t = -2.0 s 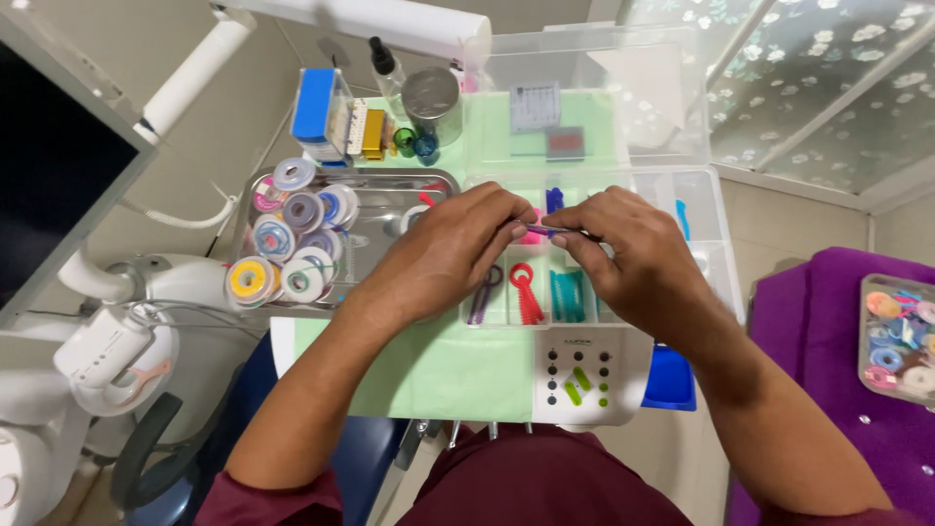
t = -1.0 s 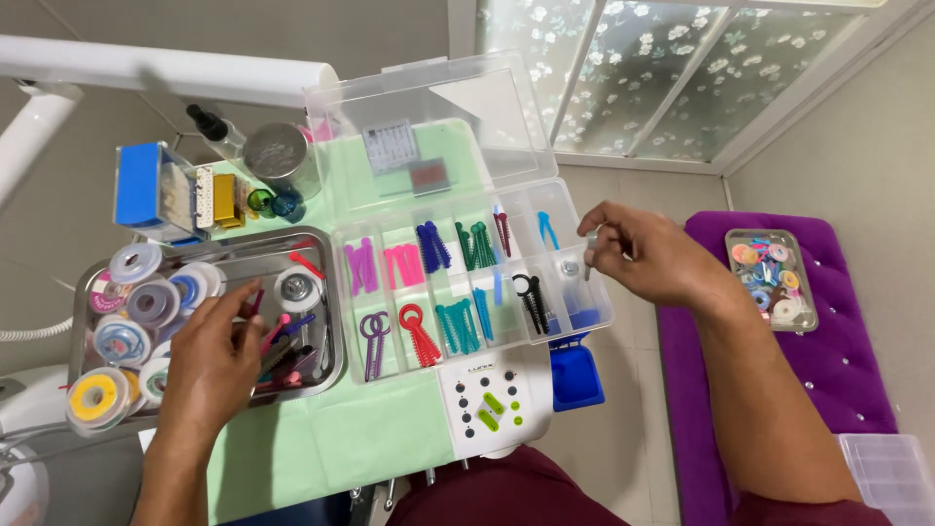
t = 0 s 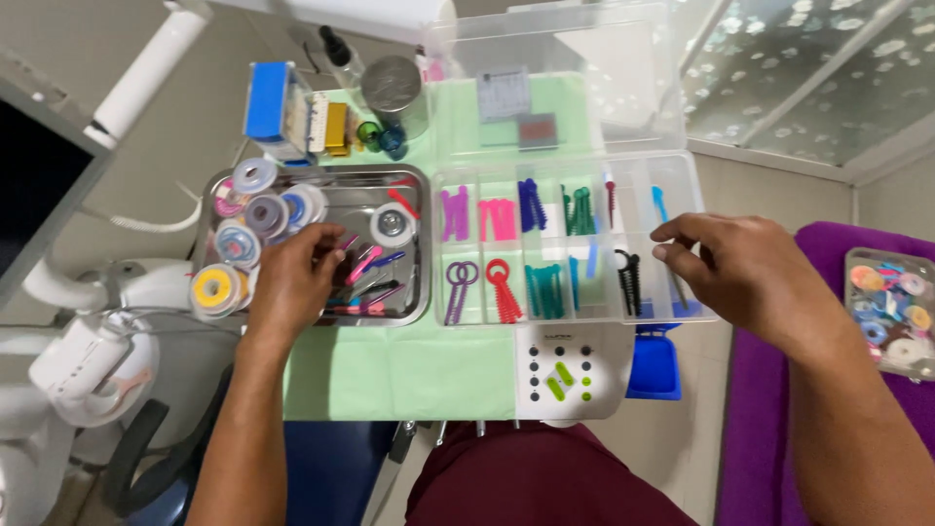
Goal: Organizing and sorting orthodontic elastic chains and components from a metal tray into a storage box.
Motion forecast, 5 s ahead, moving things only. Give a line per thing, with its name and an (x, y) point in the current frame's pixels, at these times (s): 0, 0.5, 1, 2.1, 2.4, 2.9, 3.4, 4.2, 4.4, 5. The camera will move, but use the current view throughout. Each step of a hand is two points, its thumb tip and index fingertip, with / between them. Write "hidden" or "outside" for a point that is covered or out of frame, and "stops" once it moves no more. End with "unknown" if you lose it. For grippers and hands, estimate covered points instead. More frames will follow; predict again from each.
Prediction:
magenta ligature tie stick: (349, 245) (305, 255) stops
pink ligature tie stick: (364, 263) (364, 263) (364, 263) (433, 233) (439, 234) (434, 230) (433, 231) (431, 226) (427, 231) (417, 261)
left hand: (340, 253)/(338, 231) (328, 250)/(322, 237) (351, 268)/(347, 267) (400, 241)/(401, 220) (422, 248)/(422, 212) (420, 239)/(405, 200) (418, 238)/(394, 198) (413, 246)/(387, 208) (407, 252)/(383, 212) (409, 277)/(422, 263)
right hand: (661, 250)/(659, 240) (624, 279)/(626, 254) (497, 222)/(492, 214) (454, 233)/(448, 223) (445, 235)/(436, 223) (430, 237)/(425, 226) (427, 240)/(420, 226) (434, 226)/(419, 210) (426, 245)/(412, 211) (422, 261)/(415, 260)

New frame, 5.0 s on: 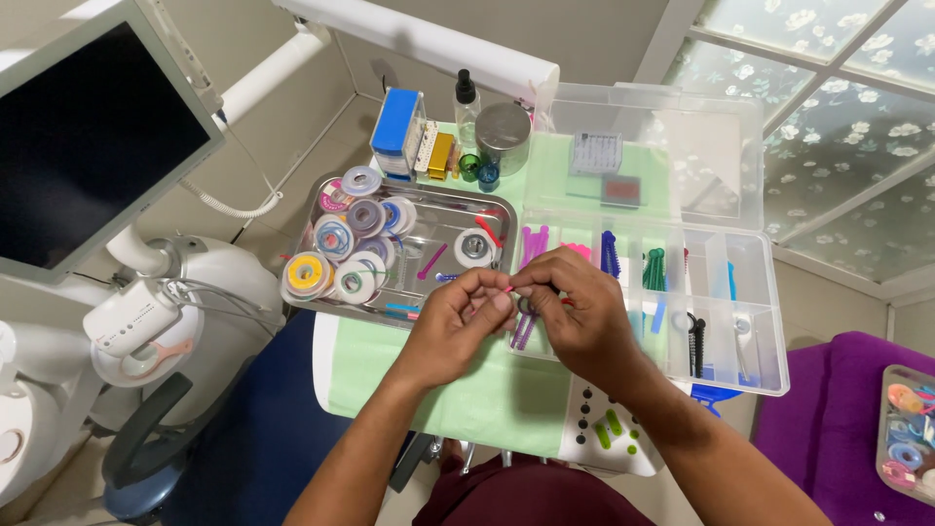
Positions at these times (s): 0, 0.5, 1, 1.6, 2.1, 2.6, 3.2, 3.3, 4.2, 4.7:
pink ligature tie stick: (507, 288) (505, 301) (508, 289) (526, 284) (529, 286) (496, 283) (517, 271) (513, 276) (564, 297) (648, 312)
left hand: (506, 299)/(516, 289) (521, 306)/(517, 298) (525, 295)/(524, 278) (515, 292)/(518, 280) (517, 292)/(520, 282) (512, 281)/(508, 272) (494, 285)/(487, 256) (512, 296)/(498, 250) (560, 313)/(566, 301) (622, 325)/(623, 307)
right hand: (527, 286)/(523, 284) (540, 294)/(533, 279) (549, 283)/(548, 277) (540, 290)/(538, 280) (543, 287)/(538, 280) (560, 286)/(549, 262) (548, 274)/(546, 274) (544, 278)/(542, 278) (600, 284)/(598, 289) (678, 287)/(669, 285)

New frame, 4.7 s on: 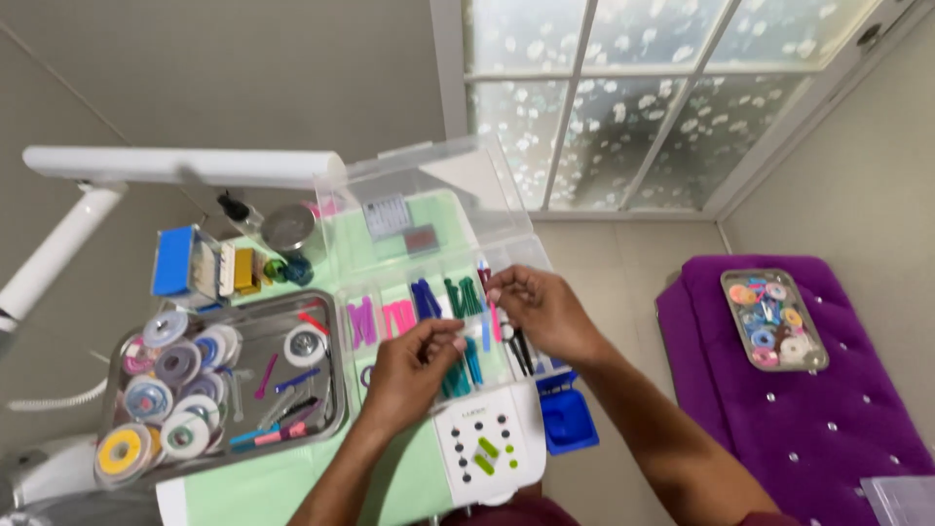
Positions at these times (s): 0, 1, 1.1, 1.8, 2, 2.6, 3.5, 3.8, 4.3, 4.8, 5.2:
pink ligature tie stick: (495, 320) (531, 307) (515, 311) (403, 295) (401, 300) (397, 300) (383, 282) (387, 284) (380, 285) (387, 288) (379, 280)
left hand: (462, 347)/(463, 329) (334, 354)/(330, 337) (327, 357)/(322, 343) (267, 395)/(262, 379) (256, 400)/(250, 385) (254, 381)/(249, 367) (382, 289)/(386, 278) (386, 291)/(387, 278) (385, 288)/(388, 275) (391, 288)/(392, 279) (380, 300)/(378, 285)
right hand: (494, 294)/(489, 294) (534, 286)/(530, 285) (518, 289)/(514, 287) (406, 279)/(403, 277) (404, 282)/(395, 280) (394, 280)/(392, 281) (394, 268)/(400, 268) (394, 279)/(390, 270) (414, 253)/(410, 258) (402, 277)/(398, 268) (389, 261)/(393, 260)

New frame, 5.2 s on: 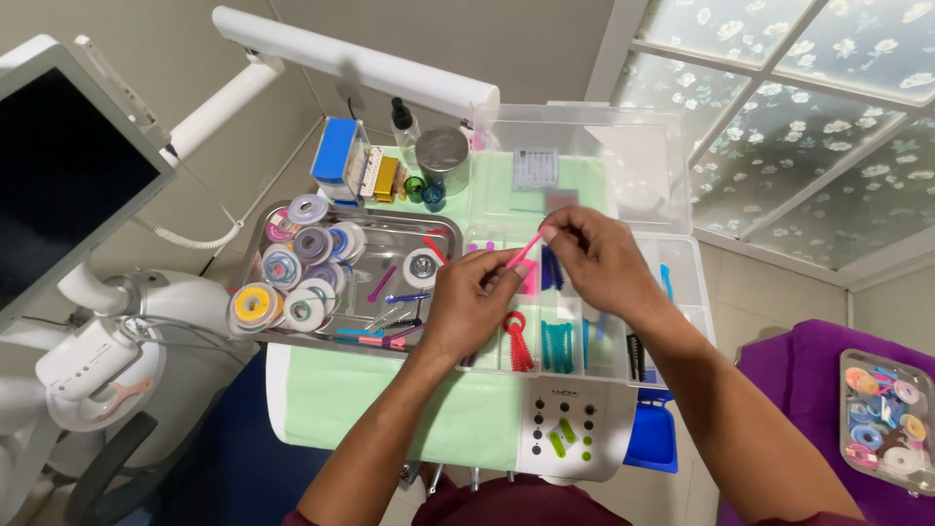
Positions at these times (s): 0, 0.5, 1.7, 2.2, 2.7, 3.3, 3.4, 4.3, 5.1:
pink ligature tie stick: (526, 248) (523, 267) hidden hidden hidden hidden hidden hidden hidden
red ligature tie stick: (435, 250) (435, 250) (430, 252) (522, 326) (522, 341) (527, 354) (522, 352) hidden hidden
left hand: (522, 269)/(521, 252) (363, 267)/(362, 249) (435, 259)/(429, 232) (532, 307)/(529, 294) (516, 316)/(519, 311) (509, 356)/(529, 327) (500, 354)/(524, 325) (360, 306)/(339, 309) (383, 304)/(389, 296)
right hand: (545, 233)/(545, 233) (529, 252)/(527, 251) (645, 275)/(645, 274) (635, 280)/(635, 276) (634, 287)/(635, 281) (610, 288)/(610, 283) (599, 290)/(597, 285) (516, 303)/(519, 299) (504, 302)/(506, 295)

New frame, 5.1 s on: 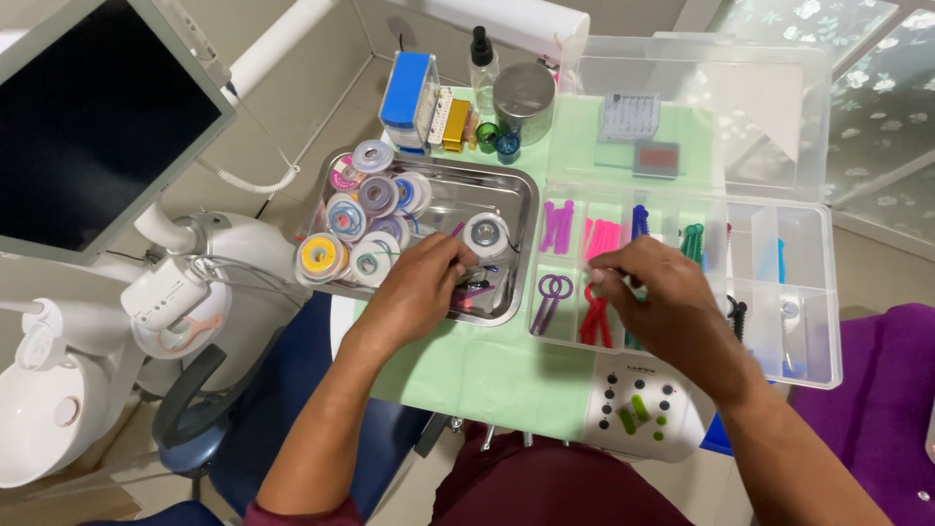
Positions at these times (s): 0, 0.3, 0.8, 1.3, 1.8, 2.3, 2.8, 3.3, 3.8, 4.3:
grey ligature tie stick: hidden (528, 269) (579, 259) (554, 270) (568, 251) (567, 241) (575, 256) (584, 268) stops
grey ligature tie stick: hidden hidden hidden (473, 252) (539, 254) (537, 227) (556, 255) (570, 251) stops
left hand: (457, 270)/(464, 262) (520, 262)/(514, 252) (445, 281)/(445, 260) (462, 264)/(457, 248) (535, 263)/(539, 253) (550, 237)/(548, 240) (558, 252)/(564, 245) (570, 269)/(574, 251) (572, 278)/(574, 260) (574, 277)/(573, 253)
right hand: (595, 277)/(596, 269) (537, 282)/(534, 253) (575, 263)/(578, 258) (558, 277)/(561, 264) (573, 261)/(576, 252) (583, 260)/(580, 256) (574, 277)/(570, 271) (588, 262)/(582, 255) (590, 268)/(583, 251) (591, 263)/(590, 253)

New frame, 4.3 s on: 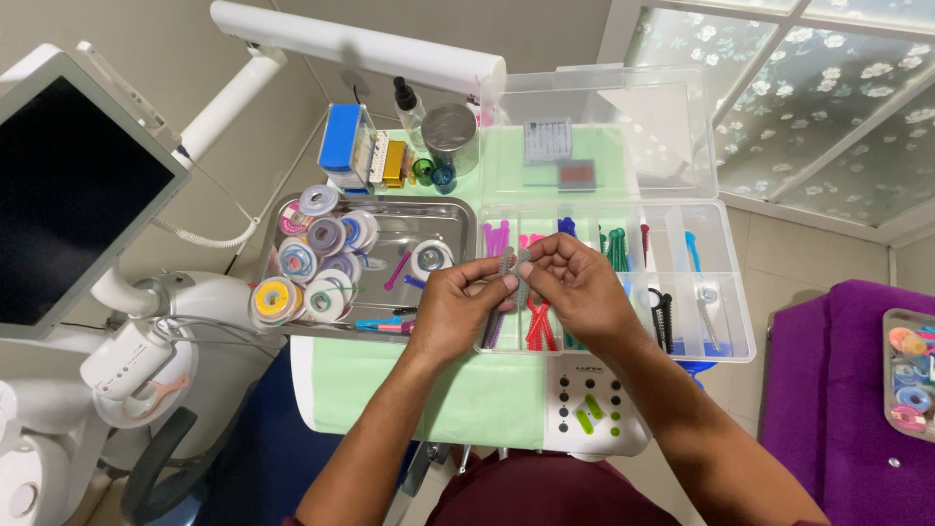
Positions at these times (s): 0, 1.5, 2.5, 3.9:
grey ligature tie stick: (523, 278) (526, 287) (527, 289) (720, 331)
grey ligature tie stick: (507, 264) (506, 275) (522, 288) (715, 331)
left hand: (513, 284)/(513, 263) (512, 288)/(520, 271) (524, 306)/(527, 284) (550, 309)/(552, 285)
right hand: (525, 269)/(524, 260) (537, 270)/(528, 273) (543, 291)/(533, 265) (727, 303)/(728, 299)

